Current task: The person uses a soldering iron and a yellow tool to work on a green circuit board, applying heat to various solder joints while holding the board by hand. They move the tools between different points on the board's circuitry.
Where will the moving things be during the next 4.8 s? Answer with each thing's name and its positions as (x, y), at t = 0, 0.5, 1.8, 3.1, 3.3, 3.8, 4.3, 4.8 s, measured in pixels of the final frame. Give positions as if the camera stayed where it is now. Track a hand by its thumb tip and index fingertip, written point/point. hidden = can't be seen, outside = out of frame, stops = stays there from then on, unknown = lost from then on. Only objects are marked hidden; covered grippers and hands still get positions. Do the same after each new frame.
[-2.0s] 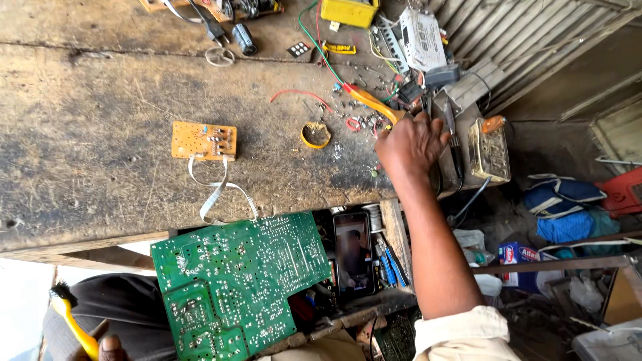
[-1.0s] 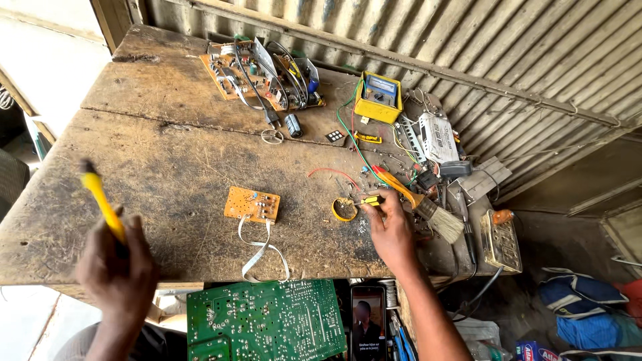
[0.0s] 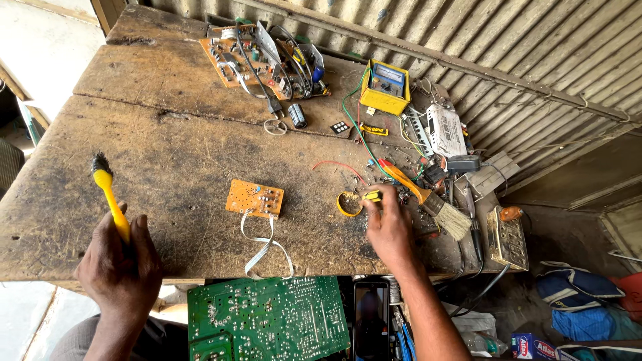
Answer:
yellow toothbrush with black bristles: (112, 202) (104, 197) (120, 204) (122, 208) stops
small yellow and black screwdriver: (370, 196) (353, 289) outside outside outside outside stops
right hand: (367, 201)/(373, 188) (355, 298)/(365, 284) outside/(270, 359) outside outside outside outside outside

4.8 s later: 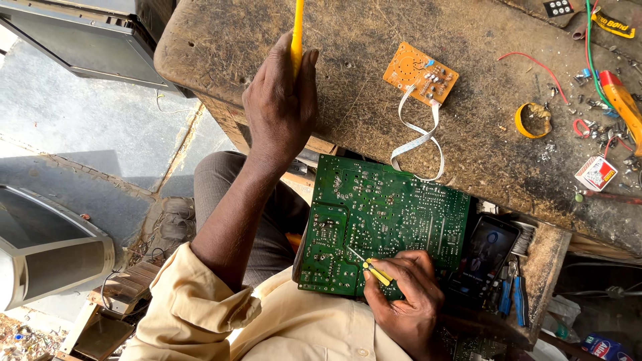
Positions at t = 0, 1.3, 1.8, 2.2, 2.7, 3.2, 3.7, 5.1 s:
yellow toothbrush with black bristles: (298, 32) (276, 31) (280, 29) (300, 29) (254, 33) (274, 20) (293, 28) (292, 29)
small yellow and black screwdriver: (373, 269) (343, 261) (349, 263) (356, 261) (333, 249) (338, 267) (354, 260) (362, 258)
left hand: (313, 57)/(294, 33) (284, 67)/(281, 40) (297, 60)/(285, 59) (311, 60)/(297, 45) (270, 57)/(265, 34) (289, 58)/(270, 51) (308, 55)/(291, 34) (308, 56)/(289, 35)
right hand: (367, 272)/(374, 259) (353, 268)/(364, 257) (352, 272)/(361, 259) (356, 265)/(364, 253) (343, 257)/(354, 246) (343, 270)/(349, 256) (353, 268)/(359, 253) (356, 263)/(364, 251)

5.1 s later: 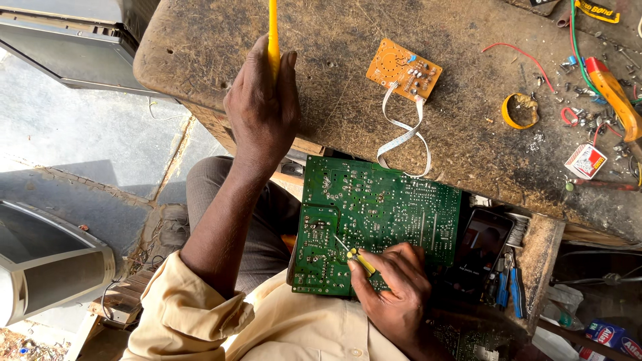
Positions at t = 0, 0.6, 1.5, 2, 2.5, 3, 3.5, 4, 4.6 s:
yellow toothbrush with black bristles: (273, 32) (273, 33) (258, 34) (267, 14) (266, 12) (267, 8) (264, 17) (246, 170) (286, 212)
small yellow and black screwdriver: (357, 258) (352, 262) (345, 261) (621, 193) (613, 140) stops
soldering iron with black handle: outside outside outside outside outside outside outside (566, 283) (430, 257)
left hand: (291, 59)/(270, 39) (291, 59)/(272, 39) (268, 65)/(266, 42) (281, 54)/(274, 42) (283, 45)/(275, 37) (284, 45)/(274, 38) (278, 56)/(264, 41) (261, 193)/(267, 196) (301, 236)/(306, 225)
right hand: (350, 264)/(357, 251) (347, 267)/(355, 253) (346, 268)/(354, 256) (609, 199)/(631, 190) outside outside (619, 232)/(604, 227) (530, 258)/(523, 246) (470, 257)/(464, 245)

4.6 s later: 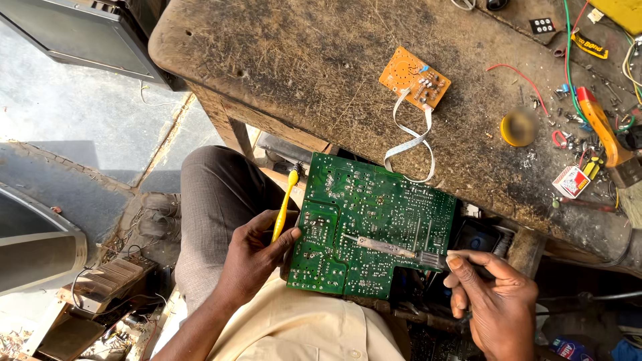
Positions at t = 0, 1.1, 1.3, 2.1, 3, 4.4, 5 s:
yellow toothbrush with black bristles: (284, 208) (292, 212) (292, 212) (287, 215) (305, 235) (321, 231) (341, 287)
soldering iron with black handle: (426, 259) (422, 266) (422, 264) (416, 264) (418, 274) (409, 267) (488, 289)
left hand: (297, 232)/(302, 222) (301, 240)/(300, 229) (301, 240)/(300, 230) (289, 243)/(286, 217) (298, 267)/(304, 225) (303, 276)/(315, 229) (308, 293)/(318, 269)
right hand: (457, 263)/(452, 252) (448, 276)/(448, 259) (448, 275)/(446, 259) (435, 277)/(435, 260) (421, 280)/(422, 268) (424, 272)/(425, 260) (501, 308)/(495, 299)

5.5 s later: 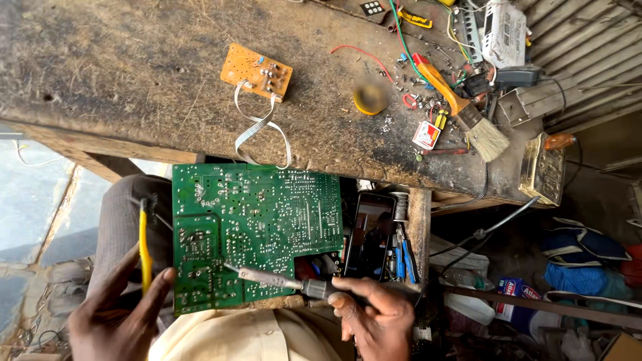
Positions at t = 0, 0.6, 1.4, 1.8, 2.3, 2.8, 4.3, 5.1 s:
yellow toothbrush with black bristles: (143, 246) (152, 256) (144, 254) (147, 248) (154, 246) (165, 256) (218, 272) (240, 310)
soldering iron with black handle: (313, 289) (316, 258) (302, 261) (305, 262) (307, 265) (305, 260) (315, 257) (323, 261)
left hand: (166, 278)/(143, 246) (174, 281)/(156, 244) (163, 288)/(148, 254) (167, 282)/(153, 251) (172, 278)/(157, 244) (178, 287)/(156, 250) (215, 319)/(222, 271) (212, 328)/(218, 308)
right hand: (335, 298)/(337, 278) (338, 261)/(338, 247) (326, 270)/(321, 251) (322, 271)/(320, 255) (321, 274)/(323, 256) (320, 267)/(323, 251) (341, 263)/(341, 247) (344, 275)/(349, 257)

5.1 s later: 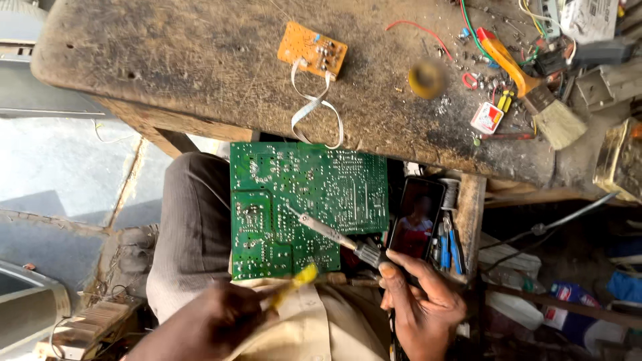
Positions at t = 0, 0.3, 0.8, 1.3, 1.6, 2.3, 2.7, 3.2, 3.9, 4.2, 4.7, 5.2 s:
yellow toothbrush with black bristles: (284, 291) (194, 222) (200, 228) (204, 229) (208, 229) (201, 225) (226, 232) (258, 236) (270, 273) (268, 291) (215, 230) (214, 229)
soldering iron with black handle: (367, 254) (371, 253) (358, 250) (355, 252) (349, 255) (343, 256) (345, 252) (345, 252) (402, 239) (387, 246) (360, 260) (358, 257)
left hand: (258, 303)/(264, 286) (208, 257)/(193, 222) (220, 258)/(201, 218) (224, 259)/(206, 219) (225, 259)/(210, 219) (219, 255)/(202, 217) (237, 264)/(218, 224) (248, 283)/(249, 235) (249, 286)/(259, 245) (248, 302)/(262, 264) (231, 258)/(211, 220) (228, 259)/(210, 223)
right hand: (388, 270)/(394, 252) (393, 265)/(395, 247) (379, 256)/(379, 244) (375, 260)/(375, 244) (369, 270)/(368, 245) (363, 268)/(364, 247) (365, 263)/(368, 244) (364, 263)/(366, 246) (424, 265)/(426, 247) (406, 266)/(408, 249) (381, 269)/(383, 254) (377, 268)/(377, 253)

